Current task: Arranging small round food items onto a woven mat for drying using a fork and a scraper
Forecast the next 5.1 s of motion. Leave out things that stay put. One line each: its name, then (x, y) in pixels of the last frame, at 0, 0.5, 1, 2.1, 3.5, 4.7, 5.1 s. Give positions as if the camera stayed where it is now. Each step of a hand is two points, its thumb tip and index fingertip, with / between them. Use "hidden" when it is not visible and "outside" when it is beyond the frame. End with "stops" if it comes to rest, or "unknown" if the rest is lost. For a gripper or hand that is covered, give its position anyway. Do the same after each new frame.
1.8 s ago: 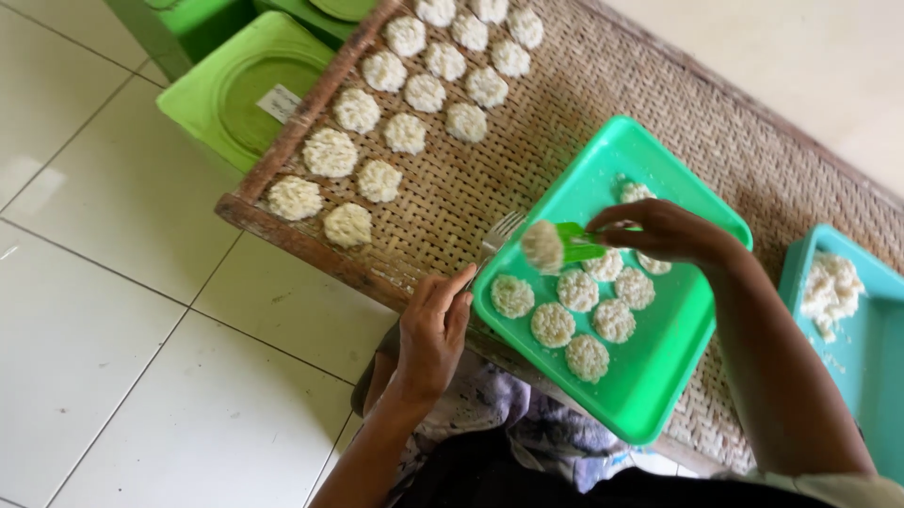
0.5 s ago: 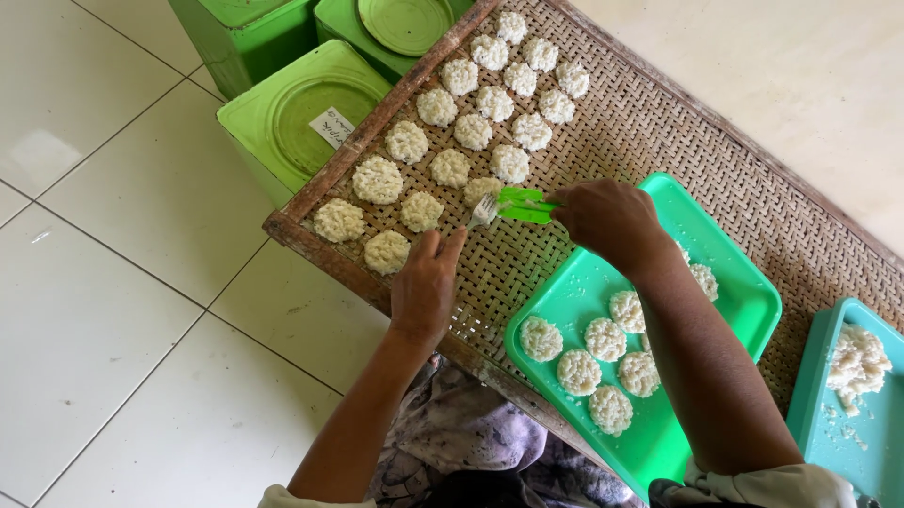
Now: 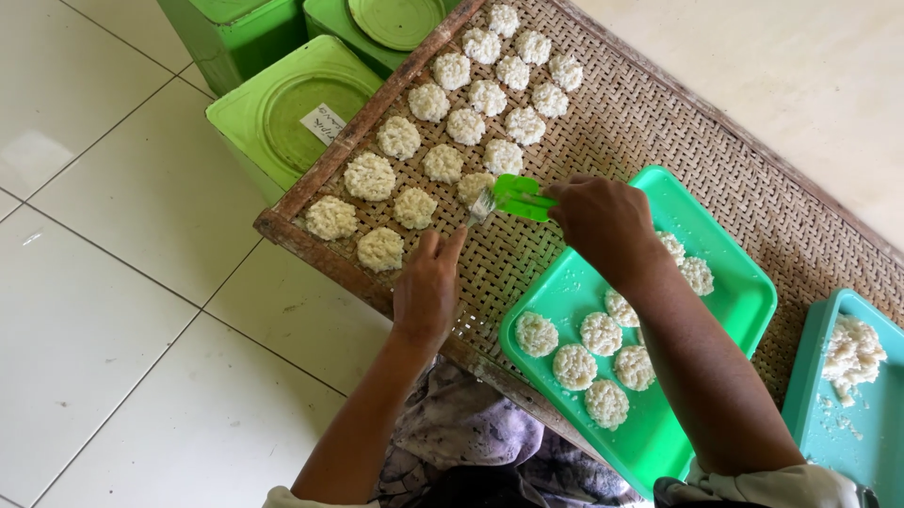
metal fork: (476, 214) (468, 238) (470, 232) (428, 214) stops
green plastic scraper: (525, 199) (518, 179) (522, 196) (517, 192) (482, 183) (510, 193) (535, 191)
left hand: (446, 261)/(460, 231) (440, 286)/(450, 259) (443, 276)/(453, 251) (417, 269)/(417, 238) stops
right hand: (556, 207)/(549, 192) (552, 192)/(544, 182) (561, 204)/(546, 199) (546, 209)/(536, 194) (531, 179)/(504, 175) (548, 197)/(533, 184) (568, 194)/(553, 183)

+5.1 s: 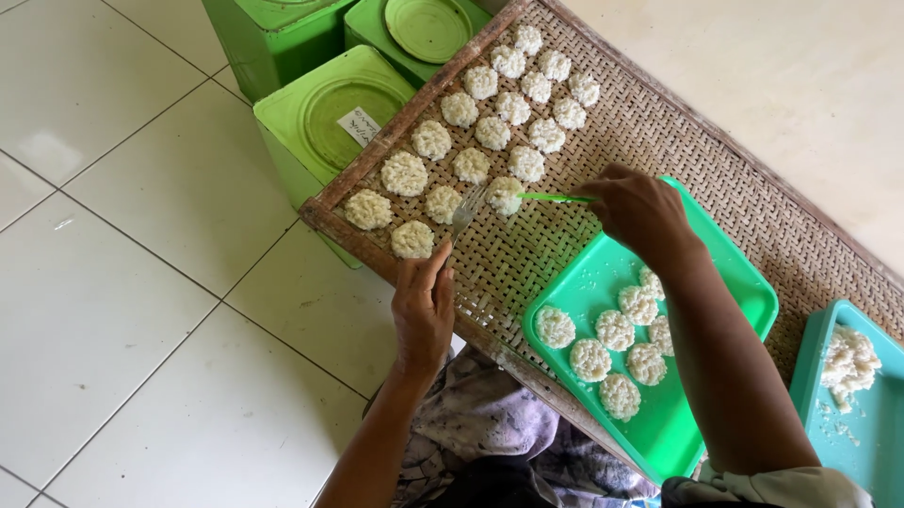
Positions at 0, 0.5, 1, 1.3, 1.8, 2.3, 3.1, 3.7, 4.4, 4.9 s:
metal fork: (462, 217) (462, 215) (469, 212) (476, 217) (463, 223) (485, 230) (486, 231) (482, 229) (535, 277) (536, 267)
green plastic scraper: (557, 198) (529, 185) (537, 197) (534, 190) (553, 188) (545, 194) (529, 189) (522, 195) (617, 287) (601, 306)
left hand: (446, 270)/(451, 242) (445, 270)/(450, 241) (453, 261)/(456, 232) (457, 268)/(460, 240) (449, 270)/(452, 241) (463, 273)/(468, 249) (467, 272)/(470, 248) (465, 271)/(468, 247) (506, 320)/(517, 292) (509, 311)/(519, 283)
right hand: (589, 201)/(574, 191) (565, 192)/(549, 181) (572, 205)/(557, 193) (568, 197)/(552, 183) (591, 198)/(575, 182) (578, 205)/(565, 192) (562, 195)/(551, 184) (555, 201)/(546, 194) (653, 296)/(644, 282) (632, 297)/(633, 291)

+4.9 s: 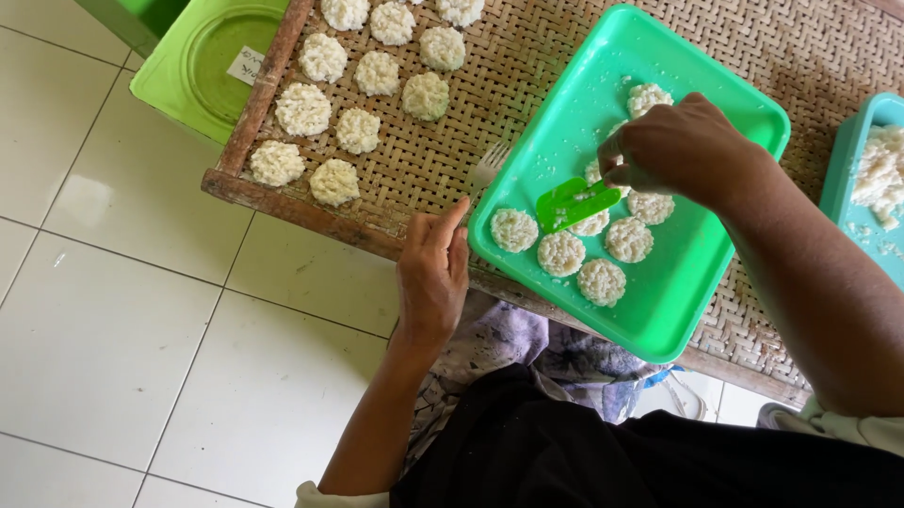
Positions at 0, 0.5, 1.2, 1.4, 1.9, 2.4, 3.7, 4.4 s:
metal fork: (480, 178) (477, 176) (458, 167) (398, 156) (408, 168) (414, 169) (409, 198) (386, 197)
green plastic scraper: (581, 202) (560, 215) (554, 208) (552, 154) (460, 134) (456, 146) (450, 117) (446, 129)
round white rice cake: (514, 230) (514, 230) (507, 220) (492, 161) (393, 138) (398, 145) stops
left hand: (463, 235)/(464, 202) (467, 231)/(470, 194) (452, 226)/(451, 188) (398, 222)/(389, 184) (408, 226)/(397, 191) (396, 227)/(400, 193) (391, 251)/(393, 219) (369, 251)/(372, 215)
right hand: (612, 183)/(616, 175) (610, 197)/(619, 208) (578, 190)/(569, 188) (584, 145)/(569, 146) (475, 118)/(477, 123) (479, 138)/(483, 139) (489, 112)/(481, 110) (489, 122)/(477, 119)

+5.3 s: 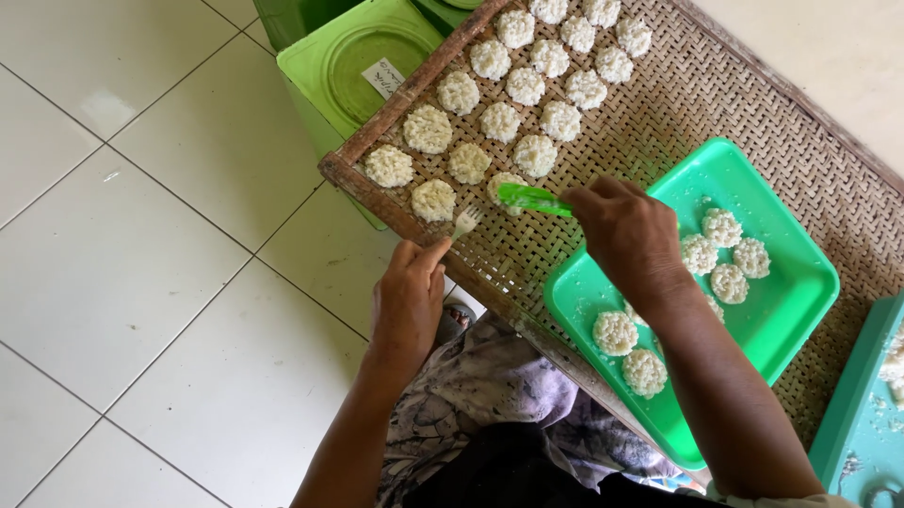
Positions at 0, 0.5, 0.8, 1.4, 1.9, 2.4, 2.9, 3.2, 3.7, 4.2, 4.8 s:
metal fork: (462, 227) (483, 219) (496, 232) (487, 221) (494, 220) (473, 224) (468, 226) (463, 227) (463, 231) (584, 256) (609, 287)
green plastic scraper: (537, 200) (555, 201) (558, 200) (542, 194) (558, 201) (557, 190) (559, 204) (554, 206) (570, 185) (840, 260) (707, 335)
left hand: (439, 270)/(450, 237) (455, 261)/(464, 231) (467, 272)/(479, 241) (458, 265)/(468, 234) (460, 264)/(472, 234) (449, 269)/(458, 236) (446, 270)/(455, 238) (442, 274)/(451, 240) (440, 278)/(448, 246) (541, 299)/(563, 272) (566, 318)/(589, 288)
right hand: (577, 202)/(570, 205) (600, 206)/(593, 207) (598, 208)/(589, 205) (582, 199)/(575, 196) (600, 208)/(589, 203) (598, 198)/(589, 192) (608, 187)/(590, 191) (609, 190)/(585, 193) (607, 177)/(604, 184) (880, 306)/(884, 281) (752, 356)/(740, 332)

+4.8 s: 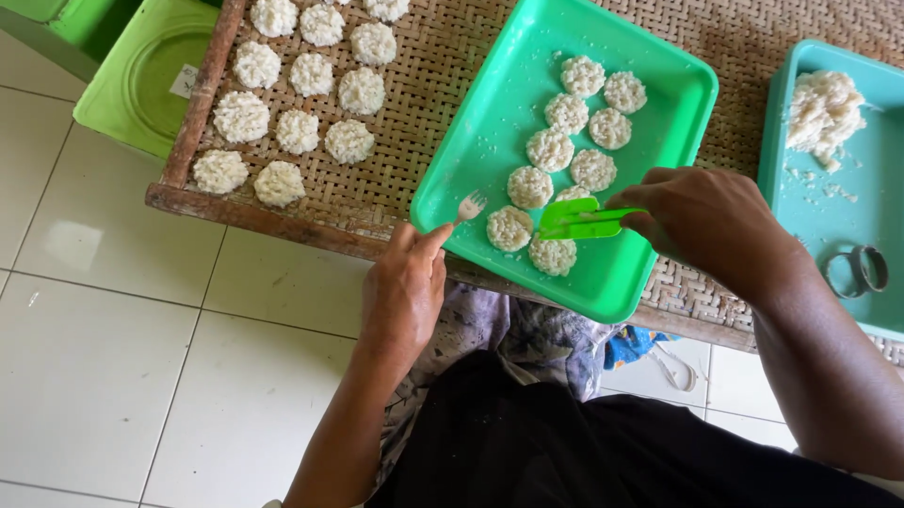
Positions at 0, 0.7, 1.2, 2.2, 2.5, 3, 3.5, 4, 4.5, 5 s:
metal fork: (465, 213) (463, 223) (458, 225) (305, 239) (310, 243) (321, 238) (309, 229) (288, 271) (287, 260) (262, 267)
green plastic scraper: (582, 220) (550, 245) (516, 233) (356, 213) (350, 219) (354, 221) (348, 206) (337, 191) (321, 210) (331, 175)
round white rice cake: (510, 229) (501, 239) (470, 226) (309, 213) (309, 217) (312, 224) (306, 224) (292, 224) (291, 224) (285, 229)
left hand: (435, 262)/(445, 222) (430, 273)/(448, 232) (432, 267)/(444, 235) (290, 297)/(290, 260) (291, 300)/(295, 261) (304, 297)/(307, 258) (296, 282)/(296, 246) (274, 326)/(280, 293) (271, 321)/(276, 285) (247, 328)/(254, 290)
right hand: (626, 224)/(613, 204) (608, 248)/(575, 232) (544, 242)/(528, 222) (384, 221)/(374, 204) (374, 225)/(375, 211) (383, 218)/(384, 212) (381, 199)/(383, 187) (380, 186)/(368, 181) (373, 186)/(355, 197) (383, 162)/(359, 167)

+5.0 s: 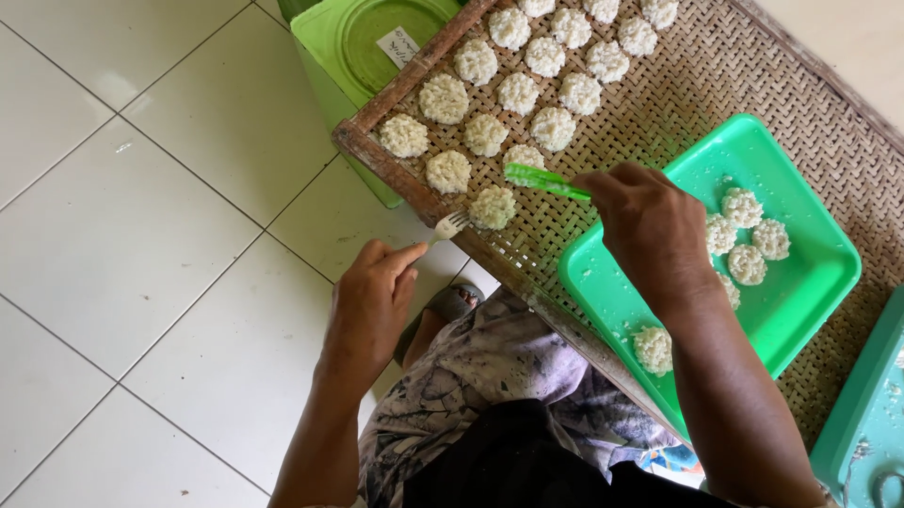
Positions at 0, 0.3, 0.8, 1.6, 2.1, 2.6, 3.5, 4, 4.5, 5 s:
metal fork: (444, 230) (450, 231) (447, 226) (445, 223) (446, 223) (449, 223) (445, 229) (436, 221) (419, 217) (428, 215)
green plastic scraper: (548, 182) (540, 199) (543, 191) (526, 214) (521, 213) (507, 192) (538, 177) (537, 185) (506, 203) (526, 221)
left hand: (408, 276)/(424, 246) (419, 277)/(431, 247) (413, 270)/(426, 241) (411, 266)/(427, 236) (409, 264)/(426, 237) (419, 266)/(431, 239) (414, 274)/(428, 244) (402, 269)/(417, 237) (389, 266)/(402, 235) (397, 267)/(404, 234)
right hand: (603, 192)/(578, 187) (585, 205)/(568, 199) (595, 196)/(571, 191) (575, 212)/(552, 214) (573, 208)/(552, 216) (562, 179)/(533, 183) (585, 176)/(568, 173) (586, 180)/(566, 177) (563, 195)/(535, 194) (584, 216)/(553, 209)

